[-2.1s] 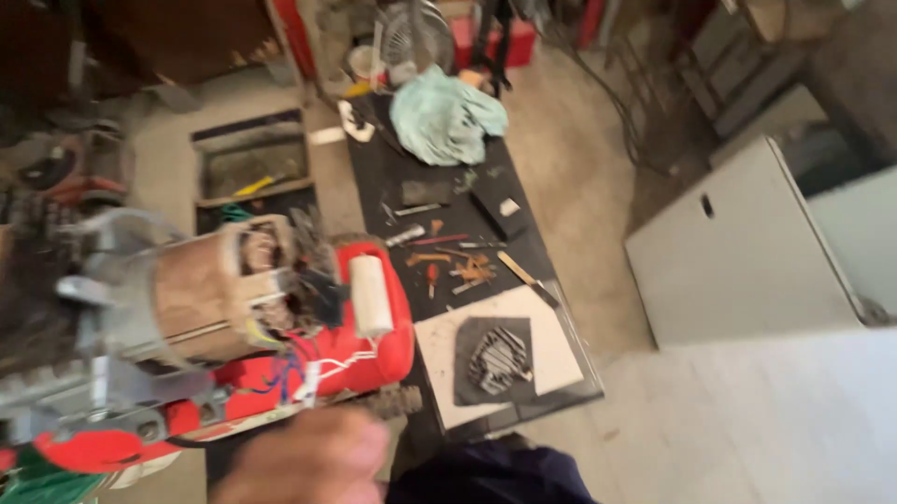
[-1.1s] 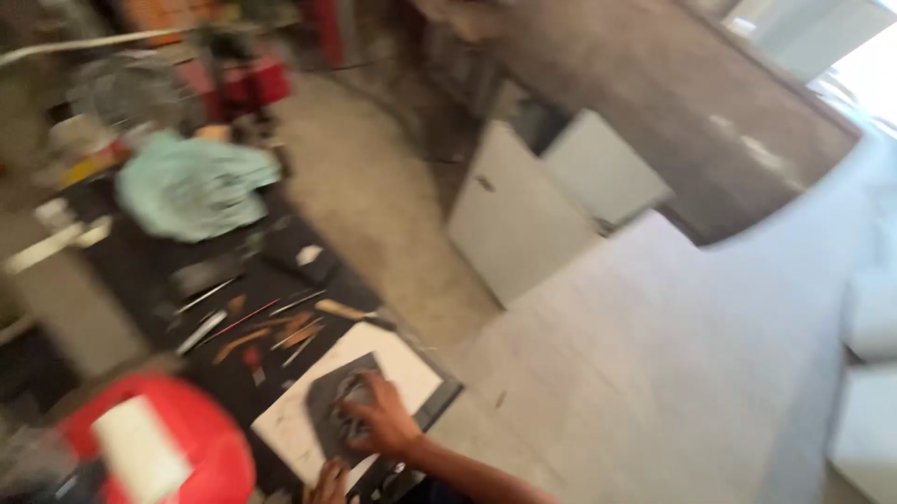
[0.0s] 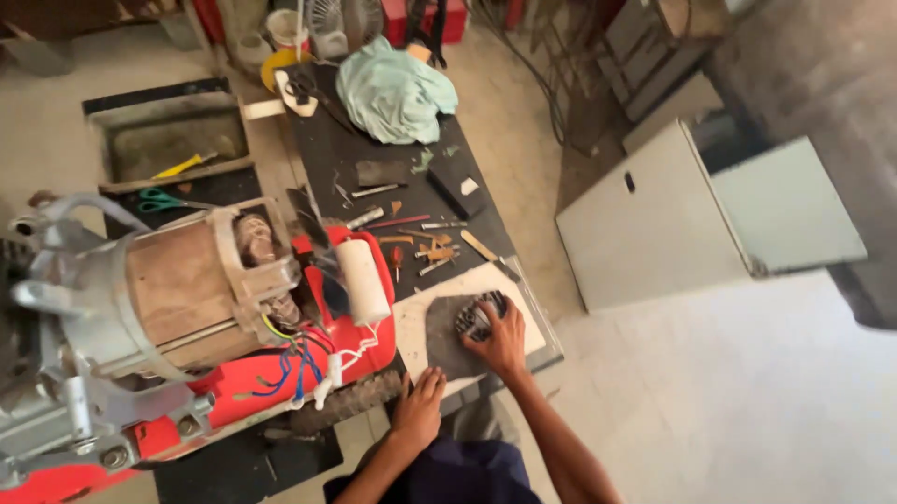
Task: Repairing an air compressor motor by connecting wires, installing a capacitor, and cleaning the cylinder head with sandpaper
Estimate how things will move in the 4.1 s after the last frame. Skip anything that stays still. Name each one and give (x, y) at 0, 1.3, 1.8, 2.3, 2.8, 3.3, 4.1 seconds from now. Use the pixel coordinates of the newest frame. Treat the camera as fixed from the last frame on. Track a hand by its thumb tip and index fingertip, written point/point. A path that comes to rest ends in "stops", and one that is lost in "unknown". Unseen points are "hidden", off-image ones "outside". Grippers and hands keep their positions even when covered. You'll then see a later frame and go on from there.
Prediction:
finned metal cylinder head: (481, 316) (636, 374) (633, 398) (636, 400) (576, 400) (450, 408) (486, 433)
left hand: (433, 401)/(442, 370) (514, 311)/(517, 281) (586, 329)/(580, 319) (607, 357)/(605, 357) (536, 357)/(535, 352) (371, 357)/(372, 357) (475, 449)/(470, 378)
right hand: (461, 333)/(476, 295) (700, 379)/(623, 318) (697, 393)/(620, 341) (692, 397)/(606, 342) (658, 412)/(548, 346) (599, 438)/(509, 379) (522, 435)/(457, 390)

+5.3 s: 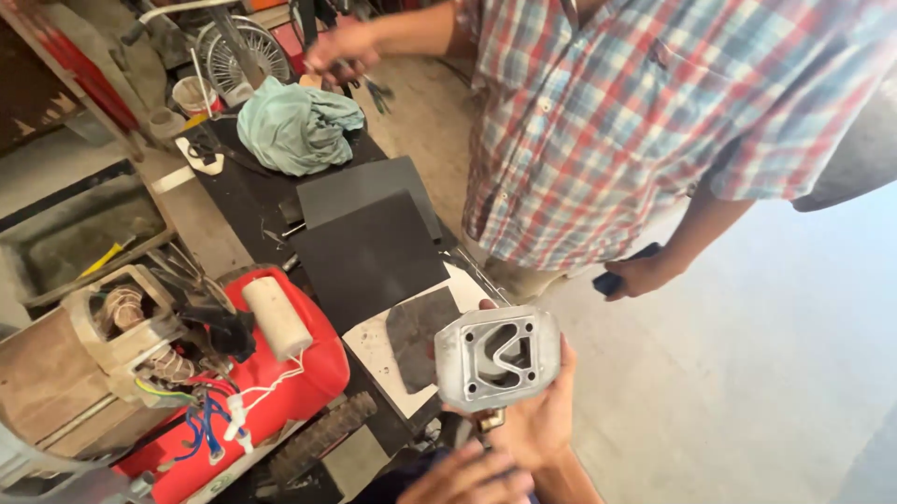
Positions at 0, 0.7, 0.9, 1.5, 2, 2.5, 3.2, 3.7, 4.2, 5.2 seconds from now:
finned metal cylinder head: (498, 357) (484, 355) (470, 357) (512, 363) (445, 410) (415, 437) (409, 435) (404, 431) (401, 428) (411, 422)
large black sandpaper sheet: (369, 260) (369, 260) (369, 260) (369, 260) (369, 260) (369, 260) (472, 338) (459, 334) (442, 336) (436, 341)
right hand: (561, 334)/(485, 306) (556, 351)/(492, 299) (537, 354)/(476, 300) (571, 351)/(515, 327) (480, 459)/(482, 411) (514, 390)/(505, 392) (501, 373)/(492, 377) (489, 374)/(479, 384) (473, 386)/(467, 404) (429, 217)/(431, 223)

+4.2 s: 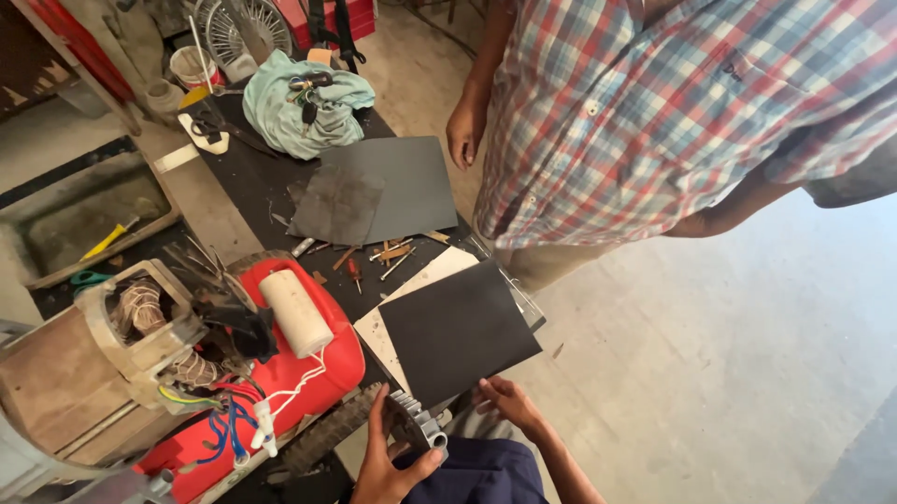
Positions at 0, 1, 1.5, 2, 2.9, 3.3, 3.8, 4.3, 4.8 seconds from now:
finned metal cylinder head: (415, 423) (422, 414) (425, 406) (438, 399) (458, 407) (457, 416) (464, 408) (477, 407) (513, 414)
left hand: (435, 452)/(387, 389) (414, 418)/(389, 383) (407, 407)/(393, 375) (464, 424)/(409, 360) (478, 443)/(425, 358) (463, 437)/(429, 374) (457, 422)/(422, 374) (417, 420)/(415, 399) (436, 422)/(444, 408)
right hand: (483, 378)/(477, 396) (439, 205)/(441, 210) (449, 246)/(442, 241) (481, 340)/(470, 341) (490, 401)/(462, 415) (493, 404)/(449, 414) (499, 378)/(443, 397) (526, 379)/(458, 420) (573, 390)/(489, 418)

